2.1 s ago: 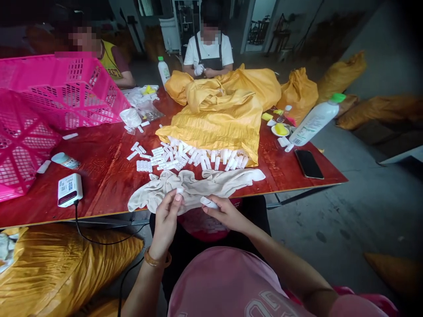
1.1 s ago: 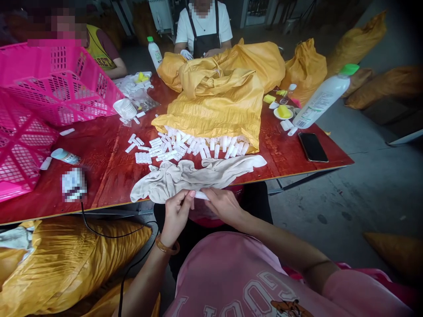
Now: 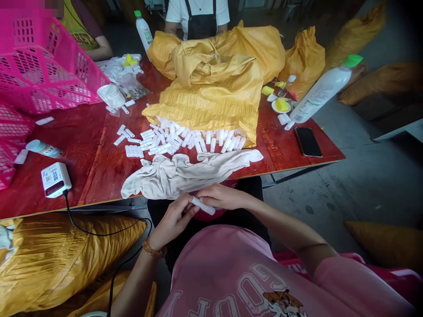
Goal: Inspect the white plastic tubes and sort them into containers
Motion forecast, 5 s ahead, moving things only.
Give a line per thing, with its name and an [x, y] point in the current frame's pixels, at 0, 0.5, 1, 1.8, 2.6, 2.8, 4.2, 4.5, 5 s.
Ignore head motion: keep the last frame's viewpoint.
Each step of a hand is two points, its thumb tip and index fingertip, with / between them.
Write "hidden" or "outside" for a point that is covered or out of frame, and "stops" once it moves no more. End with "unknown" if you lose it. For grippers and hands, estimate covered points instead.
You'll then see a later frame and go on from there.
white plastic tube: hidden hidden hidden [200, 161] [196, 196] [195, 197] hidden hidden hidden
white plastic insert: hidden hidden hidden [151, 178] [183, 195] hidden hidden hidden hidden
left hand: [197, 208]/[196, 209] [195, 212]/[197, 210] [138, 148]/[136, 149] [159, 177]/[156, 175] [182, 193]/[188, 184] [186, 194]/[190, 181] [141, 149]/[137, 151] [146, 151]/[143, 154] [170, 179]/[168, 174]
right hand: [200, 201]/[200, 208] [198, 206]/[195, 213] [213, 196]/[213, 196] [198, 165]/[199, 168] [196, 200]/[193, 198] [194, 200]/[191, 199] unknown

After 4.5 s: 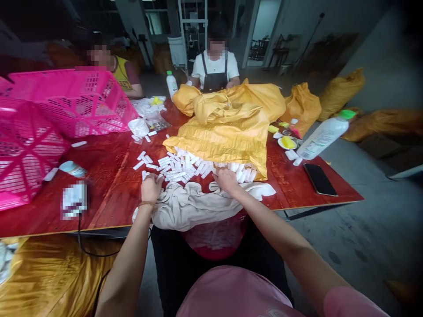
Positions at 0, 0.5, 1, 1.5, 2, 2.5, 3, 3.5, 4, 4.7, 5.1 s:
white plastic tube: hidden [223, 198] [227, 222] [221, 229] [217, 222] hidden hidden hidden hidden hidden hidden
white plastic insert: hidden [192, 207] [213, 226] hidden hidden hidden hidden hidden hidden hidden hidden
white plastic tube: hidden hidden hidden hidden hidden hidden [221, 168] [223, 212] [218, 226] [216, 228] hidden
white plastic insert: hidden hidden hidden hidden hidden hidden [158, 191] [210, 212] hidden hidden hidden
left hand: [164, 178]/[160, 180] [189, 209]/[186, 204] [211, 232]/[213, 224] [211, 226]/[212, 231] [216, 224]/[217, 241] [154, 171]/[148, 174] [164, 189]/[160, 190] [213, 216]/[212, 209] [209, 221]/[208, 227] [218, 229]/[219, 238] [162, 183]/[159, 178]
right hand: [215, 175]/[217, 174] [227, 202]/[222, 195] [227, 229]/[220, 224] [219, 241]/[216, 240] [218, 226]/[213, 219] [226, 215]/[223, 215] [218, 173]/[222, 173] [219, 218]/[216, 218] [215, 233]/[210, 232] [217, 233]/[213, 230] [229, 218]/[226, 217]

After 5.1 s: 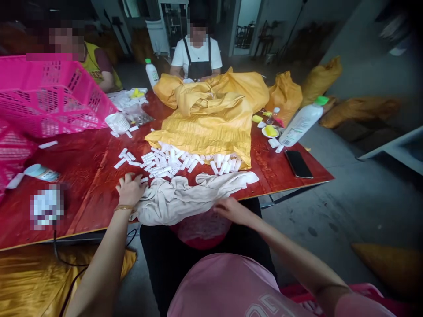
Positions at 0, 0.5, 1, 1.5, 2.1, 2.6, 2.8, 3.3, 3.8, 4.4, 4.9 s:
white plastic tube: hidden [210, 162] [209, 212] [201, 218] [201, 211] [203, 217] [203, 219] [207, 229] [210, 221] hidden hidden
white plastic insert: hidden [144, 197] [192, 209] hidden hidden hidden hidden hidden hidden hidden hidden
white plastic insert: hidden hidden hidden hidden hidden hidden hidden hidden hidden [165, 180] [192, 204]
left hand: [146, 180]/[142, 175] [153, 198]/[149, 194] [189, 215]/[189, 205] [191, 216]/[190, 206] [195, 207]/[194, 223] [196, 215]/[197, 227] [201, 225]/[202, 221] [200, 231]/[202, 230] [166, 173]/[166, 170] [170, 183]/[166, 181] [192, 210]/[189, 202]
right hand: [216, 208]/[213, 207] [209, 169]/[210, 163] [205, 218]/[200, 215] [200, 227]/[196, 226] [201, 216]/[197, 215] [201, 222]/[196, 220] [206, 219]/[199, 222] [200, 223]/[203, 233] [214, 226]/[210, 220] [217, 169]/[214, 168] [204, 215]/[201, 214]

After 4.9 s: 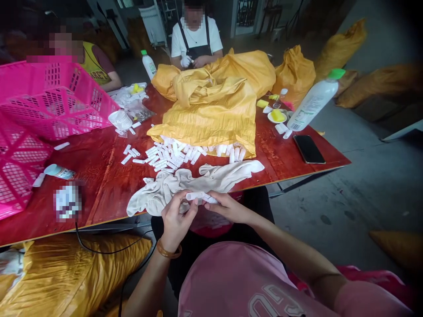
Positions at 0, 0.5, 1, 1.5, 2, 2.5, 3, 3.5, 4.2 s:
white plastic tube: [209, 198] [204, 208] [204, 203] [207, 208] hidden hidden hidden hidden hidden
white plastic tube: hidden hidden hidden hidden hidden [228, 160] [214, 199] [209, 205] [208, 207]
white plastic insert: hidden hidden hidden hidden hidden [159, 188] [195, 198] hidden hidden
left hand: [194, 201]/[190, 194] [200, 210]/[202, 199] [198, 205]/[199, 216] [203, 214]/[209, 218] [170, 170]/[172, 169] [167, 187]/[164, 184] [195, 206]/[198, 196] [200, 203]/[204, 195] [199, 202]/[199, 216]
right hand: [206, 206]/[203, 206] [203, 213]/[201, 212] [205, 208]/[202, 207] [207, 215]/[206, 216] [227, 182]/[222, 182] [223, 163]/[224, 160] [213, 207]/[207, 206] [209, 210]/[205, 208] [210, 211]/[206, 207]

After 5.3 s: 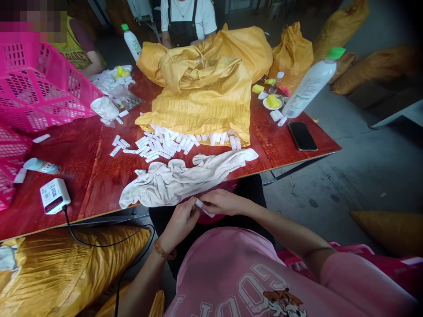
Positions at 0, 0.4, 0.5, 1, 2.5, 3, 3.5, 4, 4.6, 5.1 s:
white plastic tube: hidden hidden hidden hidden hidden hidden hidden hidden [206, 174] [199, 197]
left hand: [199, 208]/[199, 213] [198, 212]/[197, 216] [202, 216]/[201, 218] [163, 159]/[166, 156] [185, 194]/[189, 186] [185, 197]/[186, 199] [199, 198]/[201, 210] [150, 162]/[149, 162] [163, 184]/[164, 177] [191, 197]/[195, 190]
right hand: [204, 208]/[204, 210] [202, 205]/[203, 212] [205, 210]/[203, 213] [218, 193]/[216, 193] [197, 201]/[194, 200] [194, 209]/[192, 208] [200, 200]/[196, 195] [232, 156]/[230, 157] [204, 176]/[203, 180] [199, 199]/[196, 198]

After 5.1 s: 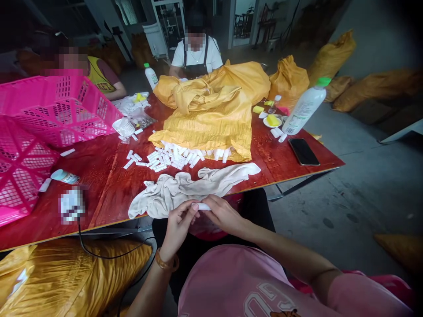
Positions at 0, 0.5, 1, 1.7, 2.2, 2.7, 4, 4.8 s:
white plastic tube: hidden hidden hidden hidden [212, 198] [204, 205] [214, 209] hidden
white plastic insert: hidden hidden hidden [163, 181] [191, 195] hidden hidden hidden
left hand: [196, 207]/[199, 200] [193, 206]/[194, 207] [186, 195]/[192, 202] [166, 182]/[164, 178] [193, 199]/[191, 190] [192, 203]/[193, 199] [160, 166]/[159, 164] [177, 188]/[177, 184]
right hand: [204, 209]/[201, 209] [199, 218]/[199, 220] [203, 218]/[200, 219] [222, 157]/[218, 156] [207, 204]/[208, 206] [203, 215]/[202, 215] [219, 217]/[215, 211] [215, 158]/[212, 157]

